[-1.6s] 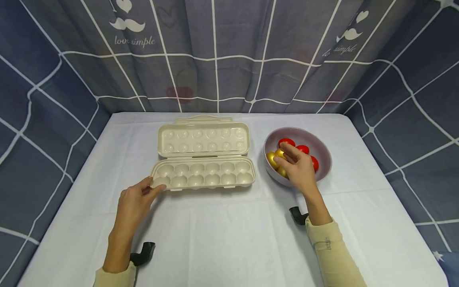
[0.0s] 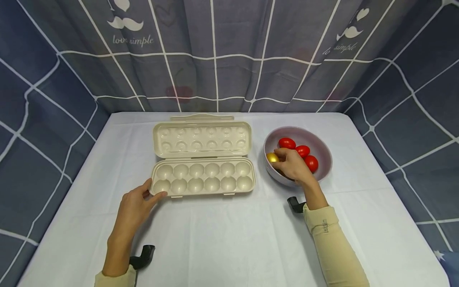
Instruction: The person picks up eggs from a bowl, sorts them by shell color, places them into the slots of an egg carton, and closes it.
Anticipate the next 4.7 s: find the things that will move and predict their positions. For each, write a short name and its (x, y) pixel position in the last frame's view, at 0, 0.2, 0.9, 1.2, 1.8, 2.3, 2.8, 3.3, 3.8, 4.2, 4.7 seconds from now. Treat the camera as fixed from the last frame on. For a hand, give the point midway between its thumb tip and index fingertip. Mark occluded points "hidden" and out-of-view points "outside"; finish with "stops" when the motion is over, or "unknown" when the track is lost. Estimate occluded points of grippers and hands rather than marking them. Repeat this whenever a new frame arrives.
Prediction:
gold egg: (273, 158) (272, 158) (273, 157) (273, 150) (257, 148) (222, 161) (198, 169) stops
right hand: (270, 158) (271, 157) (271, 155) (273, 149) (257, 148) (220, 163) (195, 171) (190, 168) (190, 167) (191, 167) (194, 167)

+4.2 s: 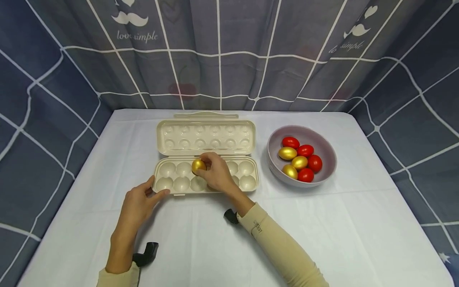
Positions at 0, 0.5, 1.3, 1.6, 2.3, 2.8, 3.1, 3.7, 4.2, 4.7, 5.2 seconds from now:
gold egg: (290, 171) (290, 171) (290, 171) (290, 171) (290, 171) (290, 171) (286, 168) (278, 162) (278, 162) (278, 162) (280, 156)
right hand: (194, 165) (197, 165) (238, 157) (265, 155) (294, 159) (290, 162) (285, 167) (277, 162) (276, 163) (276, 162) (279, 156)

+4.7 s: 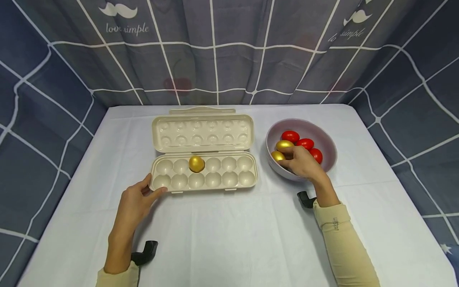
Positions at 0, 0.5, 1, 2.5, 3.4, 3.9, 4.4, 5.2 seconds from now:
gold egg: (278, 157) (279, 151) (282, 147) (214, 163) stops
right hand: (275, 157) (278, 151) (283, 149) (211, 164) (210, 163) (219, 157) (259, 146) (289, 138)

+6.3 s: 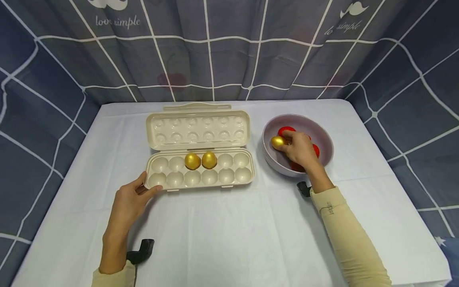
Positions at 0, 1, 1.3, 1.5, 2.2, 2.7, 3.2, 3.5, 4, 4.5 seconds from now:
gold egg: (278, 143) (278, 141) (278, 139) (277, 137) (277, 133) (265, 134) (233, 147) (226, 151) (225, 158) (224, 158)
right hand: (278, 140) (278, 142) (278, 140) (277, 139) (278, 136) (265, 137) (233, 148) (225, 154) (223, 160) (223, 162)

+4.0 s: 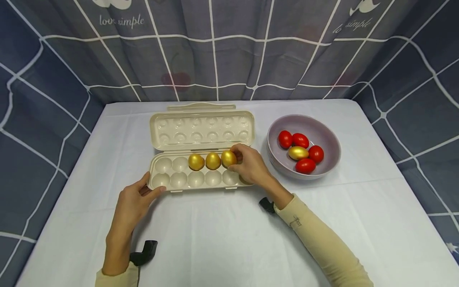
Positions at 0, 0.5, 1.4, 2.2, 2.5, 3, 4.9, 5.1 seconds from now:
gold egg: (298, 153) (298, 153) (298, 153) (298, 153) (298, 153) hidden (284, 153) (283, 153)
right hand: (227, 161) (227, 163) (227, 160) (236, 152) (246, 150) (275, 144) (284, 152) (283, 153)

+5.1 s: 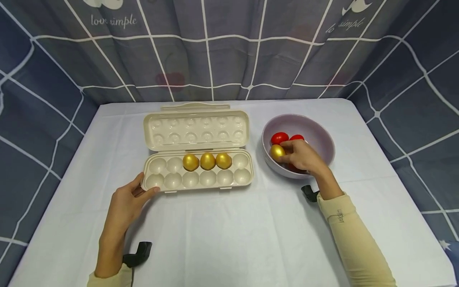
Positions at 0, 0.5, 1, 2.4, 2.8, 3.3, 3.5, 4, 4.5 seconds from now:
gold egg: (278, 152) (277, 152) (280, 145) (259, 143) (241, 151) (239, 155) (238, 156) (239, 160) (238, 160)
right hand: (277, 153) (277, 154) (280, 147) (261, 146) (242, 151) (236, 157) stops

